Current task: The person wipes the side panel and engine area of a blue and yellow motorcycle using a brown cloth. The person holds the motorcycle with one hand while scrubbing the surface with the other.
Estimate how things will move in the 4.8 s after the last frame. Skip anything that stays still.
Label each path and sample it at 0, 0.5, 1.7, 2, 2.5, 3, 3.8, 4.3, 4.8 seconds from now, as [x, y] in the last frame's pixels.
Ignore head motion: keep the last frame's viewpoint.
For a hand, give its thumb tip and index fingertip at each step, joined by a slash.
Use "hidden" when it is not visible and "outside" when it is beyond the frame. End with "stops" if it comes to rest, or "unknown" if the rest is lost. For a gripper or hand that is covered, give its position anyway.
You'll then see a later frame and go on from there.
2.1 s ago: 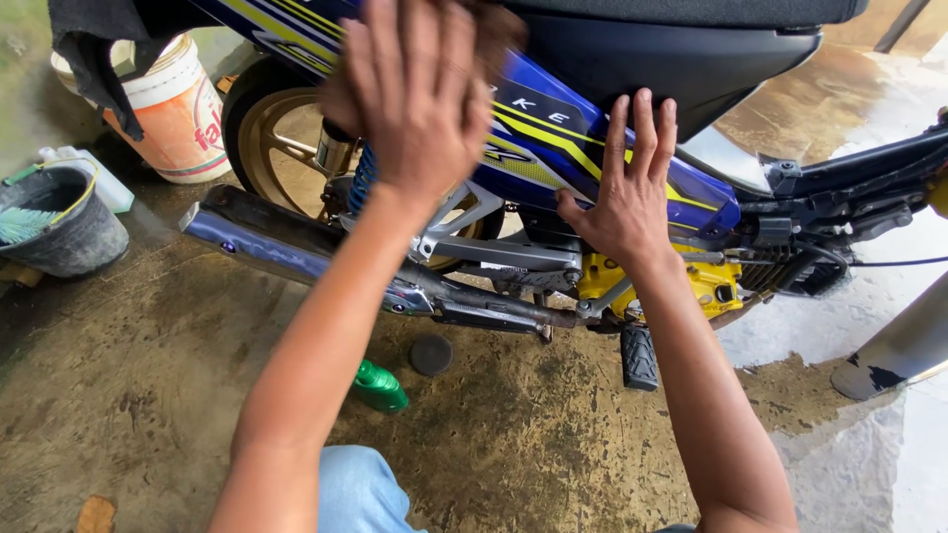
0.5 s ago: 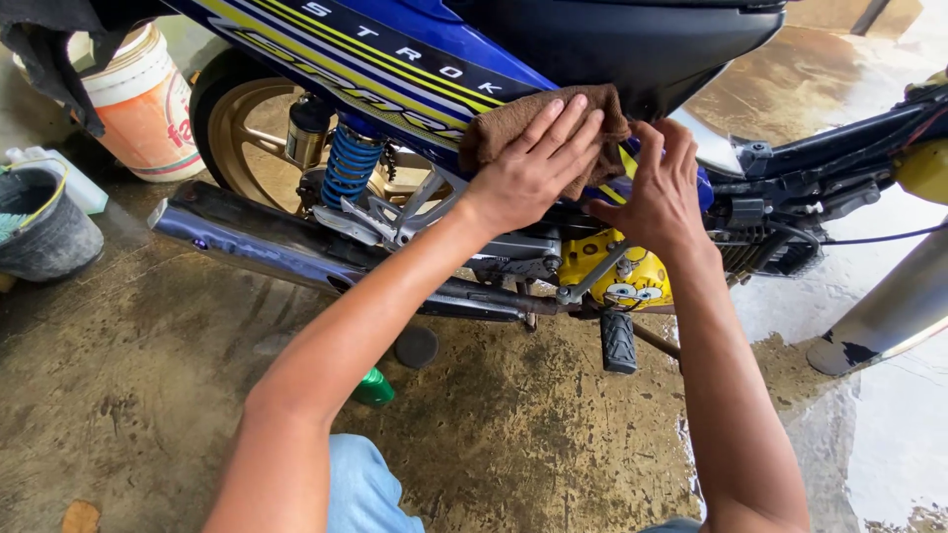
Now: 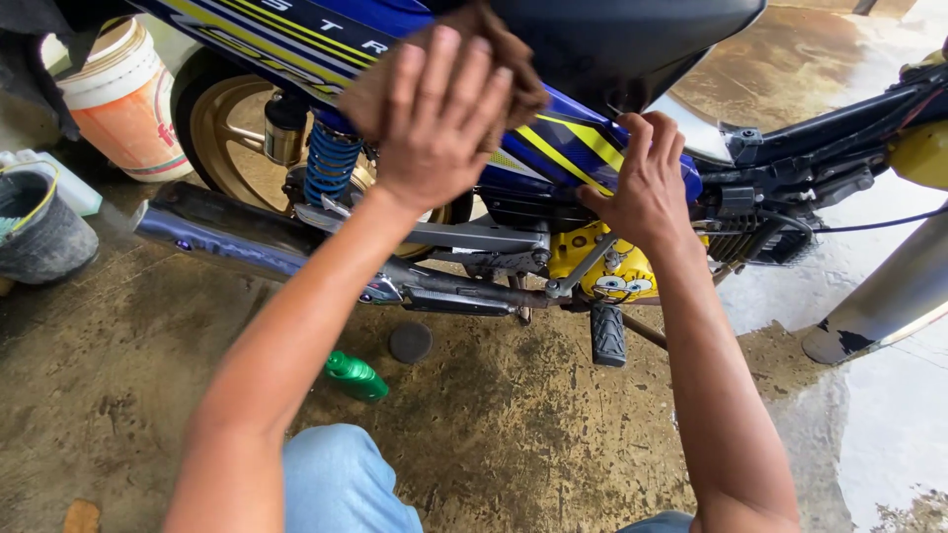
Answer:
brown cloth: [444, 86] [372, 58] [479, 127] [371, 73] [401, 70] [428, 81] [268, 28] [310, 32] [294, 38]
left hand: [505, 115]/[505, 64] [441, 82]/[437, 28] [517, 133]/[540, 126] [446, 93]/[416, 32] [465, 101]/[461, 40] [490, 126]/[486, 61] outside [374, 33]/outside [365, 55]/outside
right hand: [589, 185]/[631, 116] [563, 171]/[621, 101] [564, 172]/[614, 97] [565, 174]/[610, 100] [566, 175]/[602, 103] [517, 164]/[567, 80] [513, 155]/[554, 75] [478, 160]/[503, 82] [441, 153]/[466, 74]

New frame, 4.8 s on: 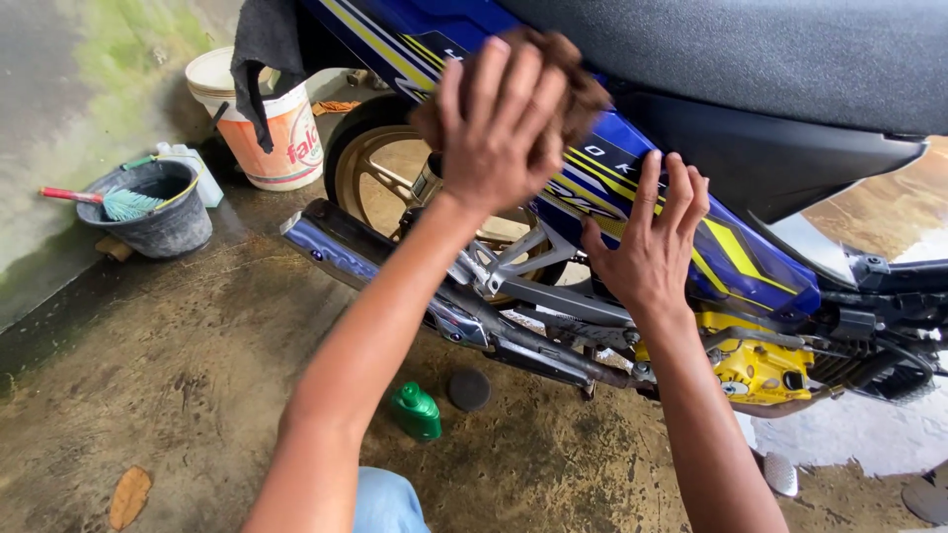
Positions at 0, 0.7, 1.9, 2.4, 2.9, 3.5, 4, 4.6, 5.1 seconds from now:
brown cloth: [511, 101] [446, 70] [482, 86] [559, 148] [556, 146] [503, 170] [465, 116] [496, 107] [587, 148]
left hand: [564, 124]/[558, 65] [495, 54]/outside [522, 103]/[508, 50] [612, 187]/[619, 134] [604, 190]/[608, 138] [553, 180]/[500, 141] [512, 103]/[440, 67] [568, 110]/[517, 48] [614, 201]/[623, 119]
right hand: [594, 217]/[651, 158] [603, 212]/[652, 156] [615, 216]/[684, 163] [609, 217]/[695, 167] [614, 225]/[695, 170] [633, 239]/[692, 174] [646, 242]/[685, 173] [660, 232]/[702, 170] [588, 218]/[635, 169]

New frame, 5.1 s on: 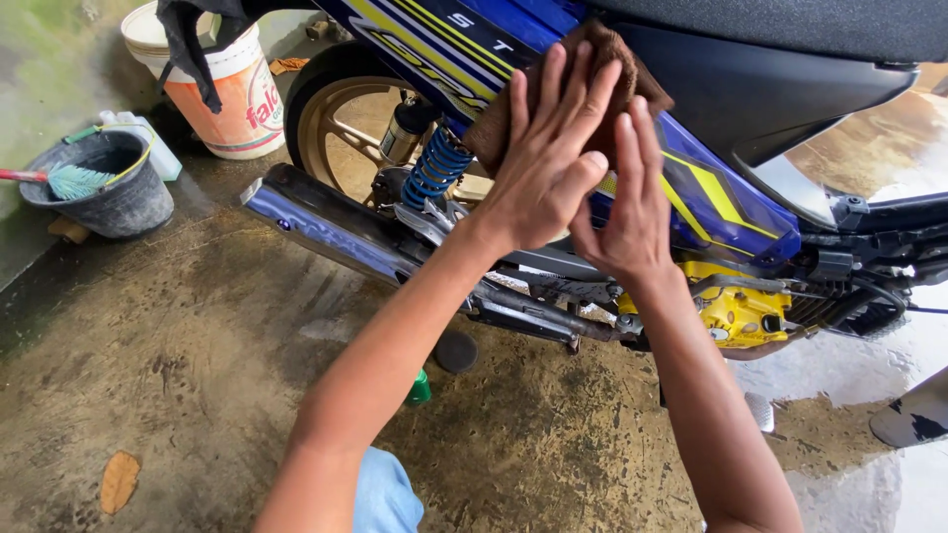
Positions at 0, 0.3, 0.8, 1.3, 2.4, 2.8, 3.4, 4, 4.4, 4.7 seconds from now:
brown cloth: [570, 101] [593, 109] [639, 137] [609, 143] [600, 122] [620, 141] [632, 131] [639, 128] [625, 118] [607, 102]
left hand: [602, 158]/[608, 64] [533, 139]/[558, 125] [470, 103]/[463, 79] [477, 120]/[472, 94] [499, 136]/[497, 69] [495, 130]/[490, 65] [507, 139]/[497, 70] [496, 131]/[488, 66] [501, 131]/[489, 65] [501, 129]/[482, 61]
right hand: [573, 179]/[625, 121] [529, 168]/[574, 105] [584, 195]/[619, 130] [539, 181]/[578, 163] [560, 139]/[553, 84] [587, 150]/[591, 99] [592, 145]/[596, 90] [598, 132]/[605, 83] [589, 124]/[591, 78] [572, 109]/[575, 60]

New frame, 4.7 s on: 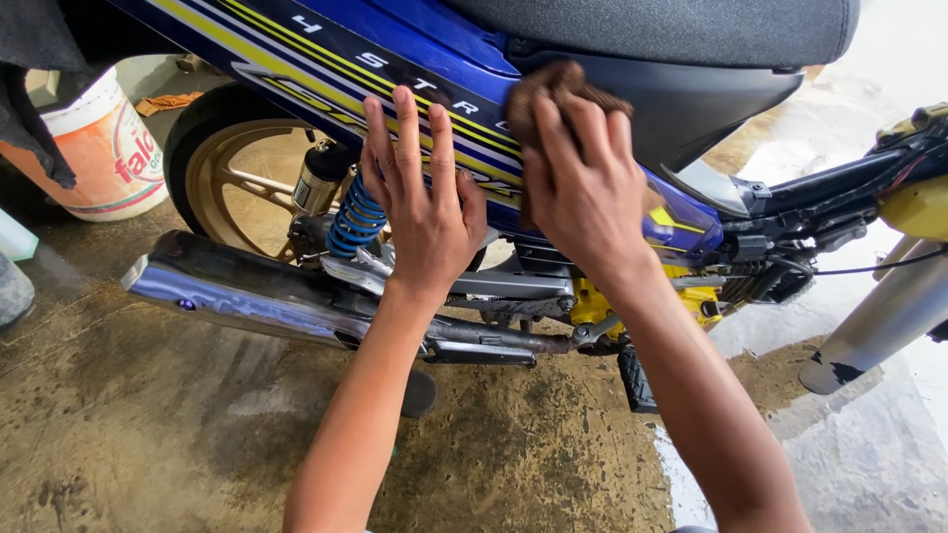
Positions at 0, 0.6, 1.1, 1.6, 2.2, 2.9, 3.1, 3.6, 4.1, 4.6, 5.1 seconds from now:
brown cloth: [575, 136] [626, 176] [628, 189] [590, 160] [595, 153] [652, 190] [672, 211] [696, 204] [699, 211] [606, 166] [334, 34]
left hand: [462, 169]/[442, 106] [462, 170]/[447, 109] [476, 164]/[447, 107] [469, 169]/[448, 109] [471, 170]/[452, 109] [512, 167]/[457, 108] [554, 191]/[532, 125] [571, 197]/[573, 138] [567, 197]/[569, 145] [463, 177]/[444, 125] [332, 170]/[277, 107]
right hand: [538, 145]/[539, 98] [590, 177]/[600, 134] [593, 198]/[596, 157] [554, 174]/[553, 132] [559, 164]/[558, 119] [610, 194]/[612, 148] [632, 201]/[640, 159] [650, 206]/[644, 169] [662, 207]/[665, 174] [546, 219]/[551, 166] [276, 99]/[211, 19]

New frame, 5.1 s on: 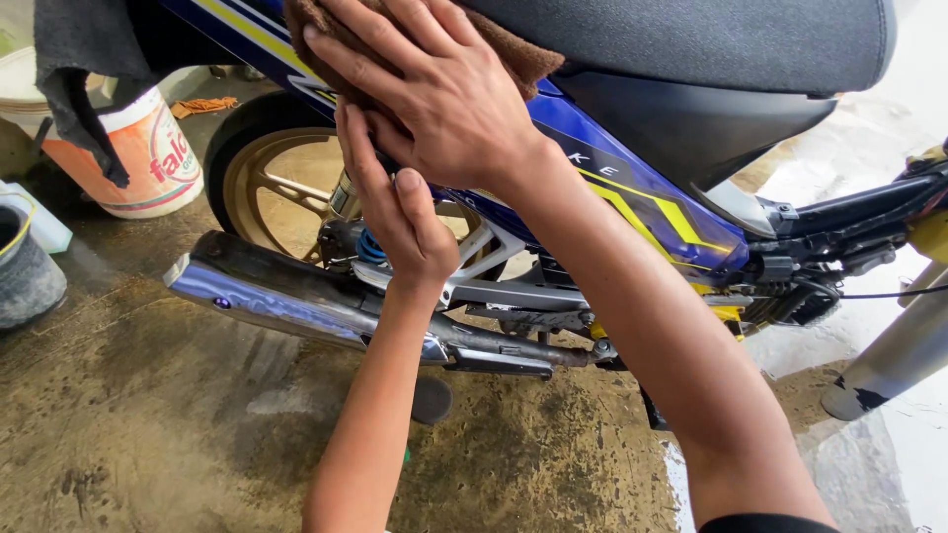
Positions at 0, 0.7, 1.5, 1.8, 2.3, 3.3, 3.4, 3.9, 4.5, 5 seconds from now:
brown cloth: [415, 44] [665, 194] [378, 39] [495, 97] [740, 211] [759, 224] [770, 225] [823, 234] [801, 219] [802, 218]
left hand: [405, 173]/[360, 112] [428, 168]/[393, 105] [432, 173]/[351, 118] [506, 198]/[443, 140] [672, 245]/[668, 184] [710, 232]/[746, 197] [743, 234]/[765, 199] [763, 225]/[792, 200] [773, 187]/[790, 171] [778, 180]/[820, 147]
right hand: [353, 104]/[307, 28] [624, 254]/[617, 202] [343, 109]/[287, 14] [456, 181]/[424, 105] [706, 277]/[669, 237] [716, 269]/[704, 229] [734, 250]/[714, 229] [777, 244]/[771, 214] [770, 225]/[762, 188] [751, 230]/[755, 201]

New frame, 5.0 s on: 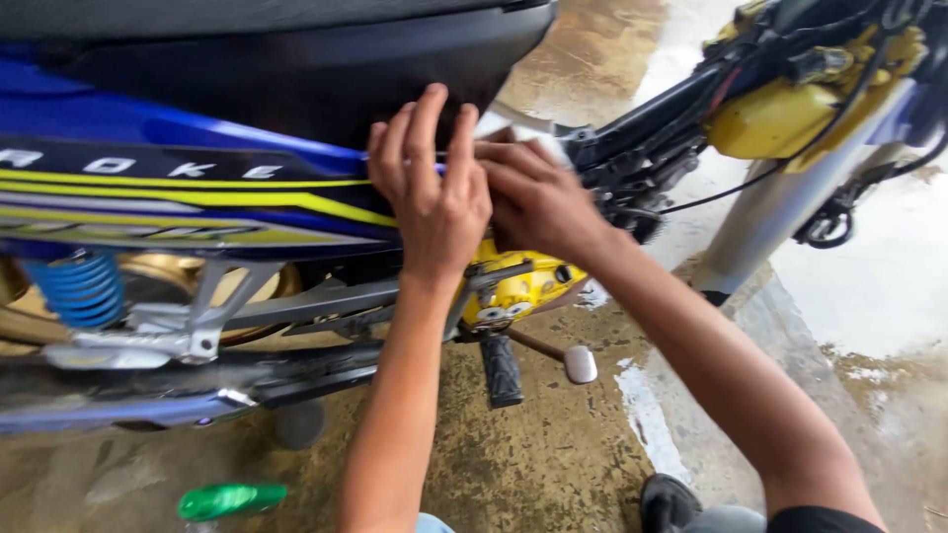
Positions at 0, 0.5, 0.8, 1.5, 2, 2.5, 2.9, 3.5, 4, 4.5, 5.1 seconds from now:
brown cloth: [521, 178] [495, 166] [520, 183] [527, 190] [569, 187] [561, 182] [502, 167] [525, 160] [559, 171] [579, 170] [531, 158]
left hand: [467, 147]/[475, 107] [456, 141]/[472, 108] [423, 151]/[445, 106] [440, 197]/[391, 133] [423, 212]/[384, 139] [457, 210]/[369, 138] [473, 226]/[410, 132] [478, 210]/[408, 122] [487, 219]/[441, 126] [482, 216]/[445, 130] [466, 216]/[424, 133]
right hand: [480, 200]/[465, 171] [471, 223]/[445, 180] [509, 240]/[484, 201] [501, 217]/[473, 187] [536, 208]/[516, 180] [537, 204]/[512, 176] [473, 191]/[442, 161] [495, 186]/[473, 160] [534, 194]/[511, 168] [552, 194]/[529, 164] [496, 222]/[485, 173]

